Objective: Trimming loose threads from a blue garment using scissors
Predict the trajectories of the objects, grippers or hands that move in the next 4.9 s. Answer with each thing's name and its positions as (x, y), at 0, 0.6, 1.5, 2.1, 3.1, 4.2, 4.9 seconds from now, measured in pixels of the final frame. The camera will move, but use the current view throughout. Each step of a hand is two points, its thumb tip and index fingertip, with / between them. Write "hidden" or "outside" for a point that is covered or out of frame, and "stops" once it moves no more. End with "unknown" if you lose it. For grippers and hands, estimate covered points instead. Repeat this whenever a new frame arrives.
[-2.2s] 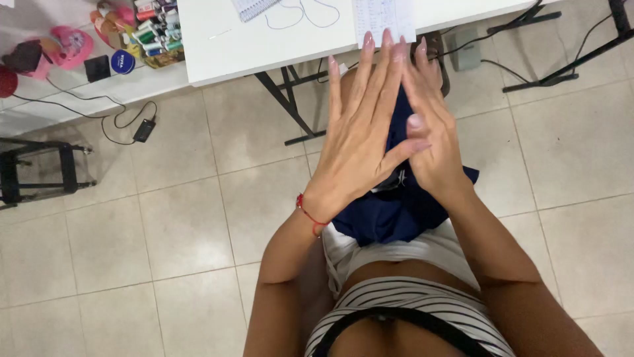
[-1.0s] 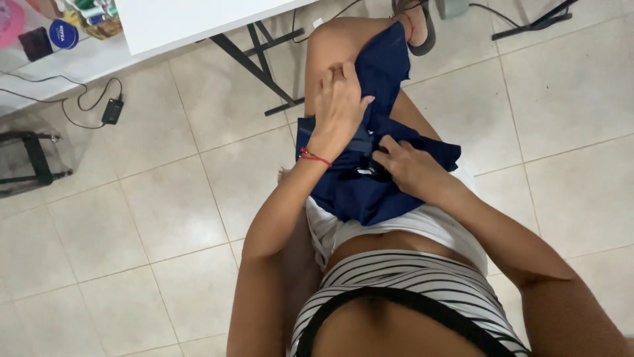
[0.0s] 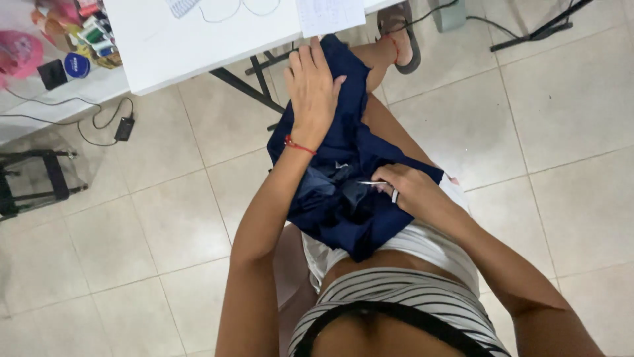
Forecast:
navy blue garment: (347, 169) (378, 169) (402, 220) (364, 156) (400, 195) (370, 161) (345, 126)
small metal scissors: (377, 183) (497, 120) (464, 167) (445, 195) (437, 212) (565, 280) (393, 202)
left hand: (341, 77)/(315, 40) (352, 144)/(340, 119) (247, 172)/(280, 185) (349, 170)/(310, 115) (368, 174)/(383, 121) (308, 36)/(312, 40) (361, 182)/(355, 165)
right hand: (378, 188)/(374, 185) (442, 130)/(459, 123) (537, 215)/(523, 201) (410, 194)/(429, 196) (487, 296)/(449, 282) (577, 296)/(533, 296) (360, 213)/(382, 190)

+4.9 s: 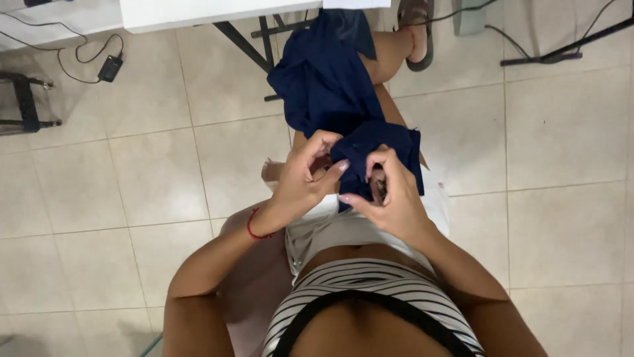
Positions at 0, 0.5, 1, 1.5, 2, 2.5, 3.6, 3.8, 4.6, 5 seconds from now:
navy blue garment: (342, 104) (342, 134) (337, 130) (339, 135) (340, 138) (336, 138) (335, 147) stops
small metal scissors: (379, 186) (415, 195) (392, 198) (391, 203) (379, 174) (369, 150) (370, 234) (370, 228) (371, 227) (369, 222)
left hand: (349, 164)/(346, 146) (319, 183)/(328, 173) (336, 197)/(335, 201) (339, 213)/(330, 211) (342, 219)/(310, 235) (337, 224)/(316, 233) (331, 214)/(291, 227) (332, 216)/(299, 226) (334, 219)/(301, 230) (335, 222)/(312, 227)
right hand: (343, 196)/(369, 175) (384, 174)/(387, 173) (344, 213)/(357, 187) (350, 189)/(355, 186) (349, 178)/(364, 194) (352, 162)/(344, 159) (366, 269)/(363, 240) (362, 252)/(377, 233) (364, 246)/(376, 227) (368, 231)/(395, 227)

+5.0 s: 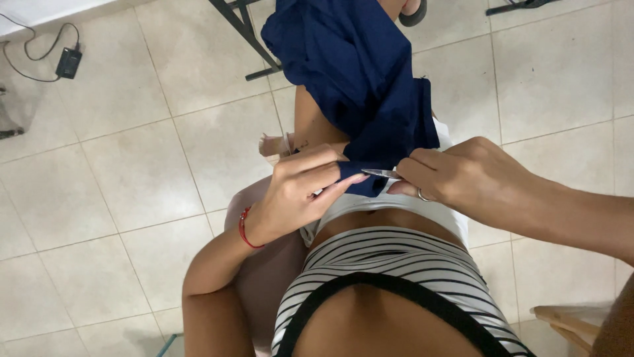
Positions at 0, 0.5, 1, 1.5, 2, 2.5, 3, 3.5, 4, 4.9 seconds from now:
small metal scissors: (394, 177) (392, 178) (391, 182) (391, 183) (394, 186) (397, 188) stops
left hand: (361, 177)/(335, 185) (364, 182)/(343, 184) (361, 180)/(352, 180) (354, 179)/(347, 185) (357, 181)/(351, 186) (356, 181)/(356, 188) (352, 177)/(334, 195) (356, 177)/(345, 194) (353, 178)/(340, 196) (358, 183)/(360, 189)
right hand: (393, 186)/(424, 179) (386, 191)/(416, 177) (381, 202)/(408, 181) (385, 202)/(411, 182) (388, 208)/(411, 180) (395, 212)/(398, 186) (396, 215)/(404, 186) (398, 212)/(413, 182) (400, 229)/(415, 197) (396, 229)/(430, 199)

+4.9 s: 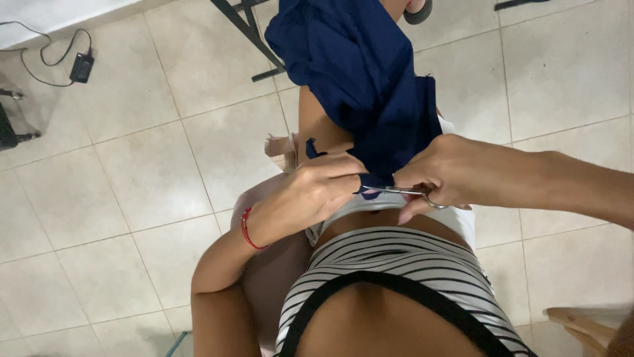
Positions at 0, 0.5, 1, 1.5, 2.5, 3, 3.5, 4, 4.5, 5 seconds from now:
small metal scissors: (404, 191) (397, 141) (418, 127) (410, 137) (402, 186) (402, 179) (402, 176) (403, 176) (400, 175) (398, 174)
left hand: (362, 183)/(364, 189) (358, 170)/(351, 160) (361, 166)/(352, 164) (366, 166)/(361, 160) (363, 167)/(359, 161) (363, 167)/(357, 163) (362, 164)/(358, 160) (363, 168)/(360, 163) (365, 164)/(355, 163) (362, 166)/(361, 165)
right hand: (401, 229)/(436, 199) (377, 180)/(375, 151) (377, 153)/(386, 142) (373, 152)/(376, 140) (399, 219)/(404, 178) (401, 208)/(396, 171) (403, 206)/(398, 172) (402, 203)/(393, 173) (397, 200)/(397, 173) (394, 198)/(392, 170)

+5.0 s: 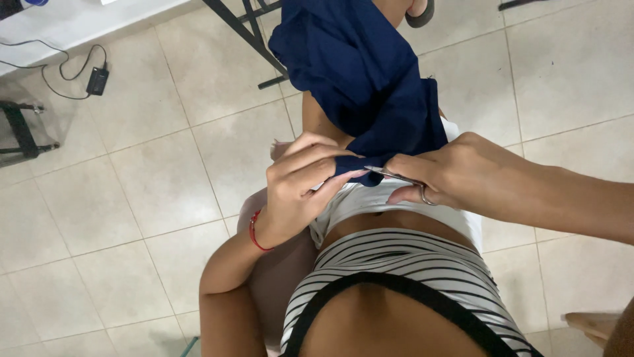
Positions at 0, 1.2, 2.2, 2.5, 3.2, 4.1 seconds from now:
small metal scissors: (398, 177) (400, 181) (399, 182) (407, 183) (421, 114) (416, 144)
left hand: (360, 170)/(360, 169) (360, 176)/(368, 171) (366, 180)/(371, 175) (368, 179)/(356, 184) (370, 179)/(360, 172) (368, 162)/(354, 159)
right hand: (395, 201)/(392, 173) (394, 210)/(403, 180) (394, 199)/(405, 182) (396, 213)/(411, 179) (383, 150)/(393, 138) (376, 162)/(378, 144)

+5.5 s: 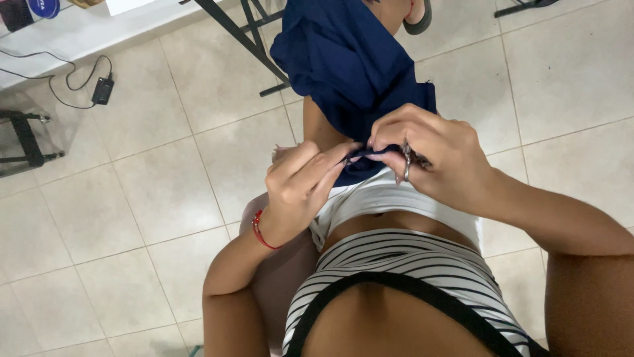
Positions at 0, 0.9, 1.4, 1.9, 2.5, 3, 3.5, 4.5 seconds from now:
small metal scissors: (407, 159) (412, 116) (398, 188) stops
left hand: (343, 153)/(352, 146) (349, 171)/(345, 168) (348, 167)/(348, 169) (347, 166)/(347, 169) (349, 168)/(349, 168) (352, 170)/(352, 168) (357, 173)/(347, 173) (354, 175)/(346, 177)
right hand: (370, 155)/(378, 151) (375, 163)/(373, 84) (388, 221)/(382, 179) (389, 218)/(380, 175) (388, 212)/(378, 170) (391, 206)/(378, 173) (391, 213)/(384, 172) (393, 203)/(387, 172)

